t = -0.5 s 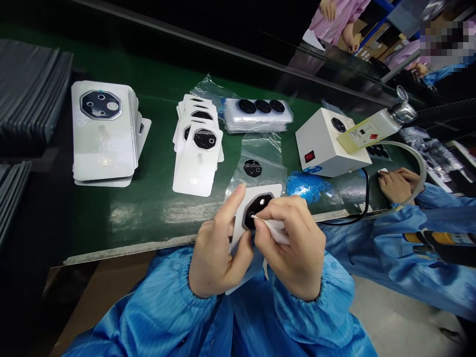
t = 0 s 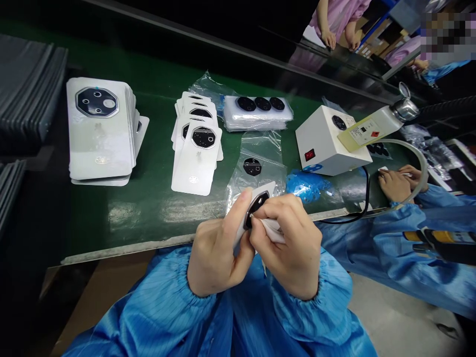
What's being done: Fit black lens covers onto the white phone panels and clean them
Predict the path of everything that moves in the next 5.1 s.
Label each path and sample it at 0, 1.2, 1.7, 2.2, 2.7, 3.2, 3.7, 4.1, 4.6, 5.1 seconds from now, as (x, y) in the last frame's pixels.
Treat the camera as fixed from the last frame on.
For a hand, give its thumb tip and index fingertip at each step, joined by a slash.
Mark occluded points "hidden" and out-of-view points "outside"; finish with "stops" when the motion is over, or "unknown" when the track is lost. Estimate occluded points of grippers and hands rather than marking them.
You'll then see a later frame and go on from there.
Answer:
white phone back panel: (249, 233) (255, 259) (251, 236) (255, 235) (256, 251) (256, 258) (253, 241) (251, 230) (253, 256) (253, 251)
white cleaning wipe: (272, 230) (302, 267) (280, 244) (278, 240) (300, 254) (300, 256) (277, 241) (273, 236) (308, 251) (289, 252)
left hand: (248, 232)/(249, 188) (248, 253)/(238, 189) (245, 247)/(245, 196) (247, 238)/(261, 201) (248, 247)/(244, 189) (249, 244)/(238, 186) unknown
right hand: (259, 216)/(255, 222) (279, 243)/(279, 250) (263, 229)/(259, 232) (264, 223)/(261, 231) (278, 229)/(280, 236) (278, 235)/(278, 240) (260, 226)/(257, 231) (259, 220)/(256, 230) (288, 236)/(291, 239) (271, 231)/(268, 237)

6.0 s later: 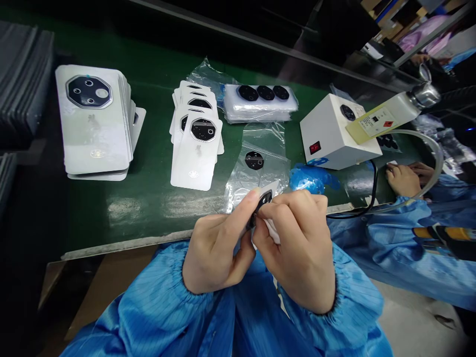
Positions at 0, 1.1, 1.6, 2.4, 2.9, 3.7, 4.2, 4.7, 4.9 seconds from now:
white phone back panel: (253, 226) (253, 241) (248, 234) (249, 230) (250, 226) (249, 236) (249, 236) (260, 267) (258, 267)
white cleaning wipe: (272, 231) (282, 245) (282, 234) (281, 246) (276, 242) (281, 248) (273, 241) (334, 265) (327, 249)
left hand: (248, 231)/(259, 186) (249, 241)/(242, 183) (247, 239)/(240, 183) (247, 242)/(248, 199) (244, 235)/(249, 190) (248, 247)/(243, 184) (246, 240)/(251, 185) (252, 255)/(247, 186) (250, 252)/(244, 182)
right hand: (265, 214)/(260, 227) (263, 225)/(263, 228) (260, 227)/(253, 228) (262, 225)/(259, 229) (261, 225)/(256, 229) (263, 224)/(256, 228) (266, 222)/(257, 229) (311, 239)/(313, 248) (314, 235)/(315, 244)

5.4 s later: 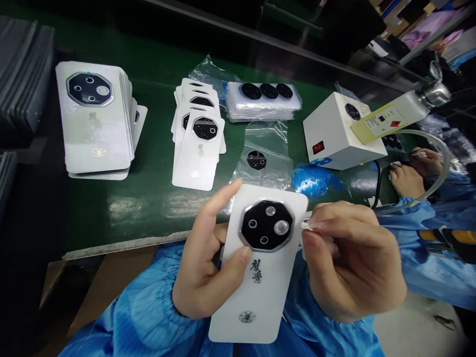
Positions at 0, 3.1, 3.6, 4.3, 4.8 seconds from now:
white phone back panel: (257, 264) hidden hidden (259, 241) (267, 245)
white cleaning wipe: (316, 236) (439, 95) (452, 93) (341, 188) (293, 233)
right hand: (306, 226)/(312, 229) (455, 78)/(462, 75) (468, 74)/(471, 74) (323, 172)/(323, 169) (276, 216)/(269, 219)

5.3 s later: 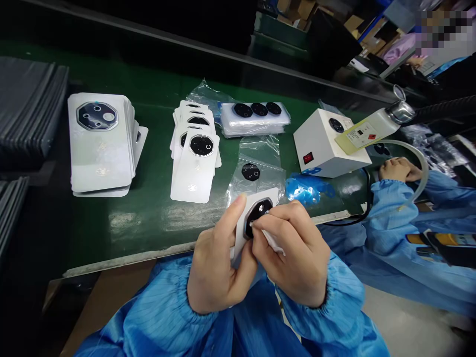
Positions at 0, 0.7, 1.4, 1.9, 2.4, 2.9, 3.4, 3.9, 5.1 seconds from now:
white phone back panel: (251, 243) (248, 243) (244, 249) (243, 246) (250, 261) (248, 273) (247, 261) (245, 252) (247, 243)
white cleaning wipe: (272, 241) (268, 241) (264, 241) (262, 243) (305, 251) (306, 265) (287, 261) (273, 257) (268, 250)
left hand: (248, 242)/(243, 192) (244, 244)/(246, 196) (239, 245)/(243, 193) (239, 242)/(248, 191) (242, 254)/(238, 196) (243, 260)/(226, 196) (243, 259)/(231, 197) (240, 257)/(237, 198) (242, 248)/(253, 199)
right hand: (259, 226)/(254, 230) (259, 227)/(253, 237) (255, 228)/(248, 240) (252, 227)/(248, 242) (276, 232)/(275, 238) (283, 248)/(283, 252) (268, 239)/(262, 247) (258, 237)/(253, 244) (259, 231)/(254, 243)

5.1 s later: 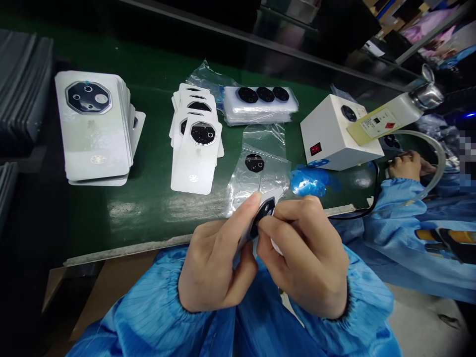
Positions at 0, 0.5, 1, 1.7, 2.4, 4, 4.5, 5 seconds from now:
white phone back panel: (253, 238) (250, 240) (254, 255) (256, 267) (256, 263) hidden (279, 266) (279, 268)
white cleaning wipe: (275, 245) (277, 242) (292, 262) (313, 277) (306, 271) (296, 186) (301, 184) (301, 184)
left hand: (247, 242)/(261, 190) (247, 243)/(255, 187) (247, 244)/(240, 181) (249, 251)/(233, 184) (252, 253)/(232, 191) unknown
right hand: (266, 225)/(260, 237) (267, 222)/(259, 235) (271, 237)/(267, 249) (284, 249)/(287, 260) (279, 246)/(280, 251) (276, 178)/(275, 178) (252, 174)/(258, 158) (254, 172)/(258, 158)

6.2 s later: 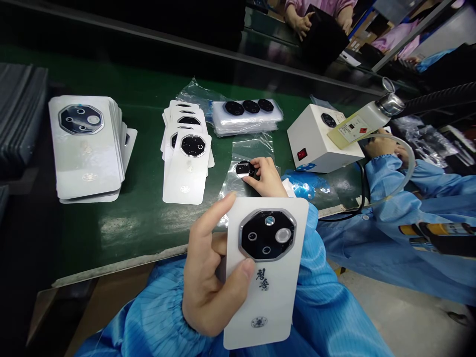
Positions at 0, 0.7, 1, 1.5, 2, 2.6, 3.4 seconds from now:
white phone back panel: (264, 273) (258, 273) (250, 273) (228, 258) (229, 247) (229, 255) (230, 258)
black lens cover: (245, 170) (247, 171) (247, 171) (255, 162) (236, 256) (236, 225) (238, 227)
left hand: (252, 255)/(231, 196) (246, 248)/(222, 193) (238, 244)/(215, 194) (219, 233)/(199, 187) (219, 224)/(205, 184) (216, 229)/(213, 190) (219, 231)/(215, 194)
right hand: (245, 178)/(249, 166) (245, 177)/(247, 161) (245, 178)/(246, 160) (255, 170)/(260, 155) (233, 278)/(236, 246) (236, 241)/(241, 205) (240, 245)/(242, 213)

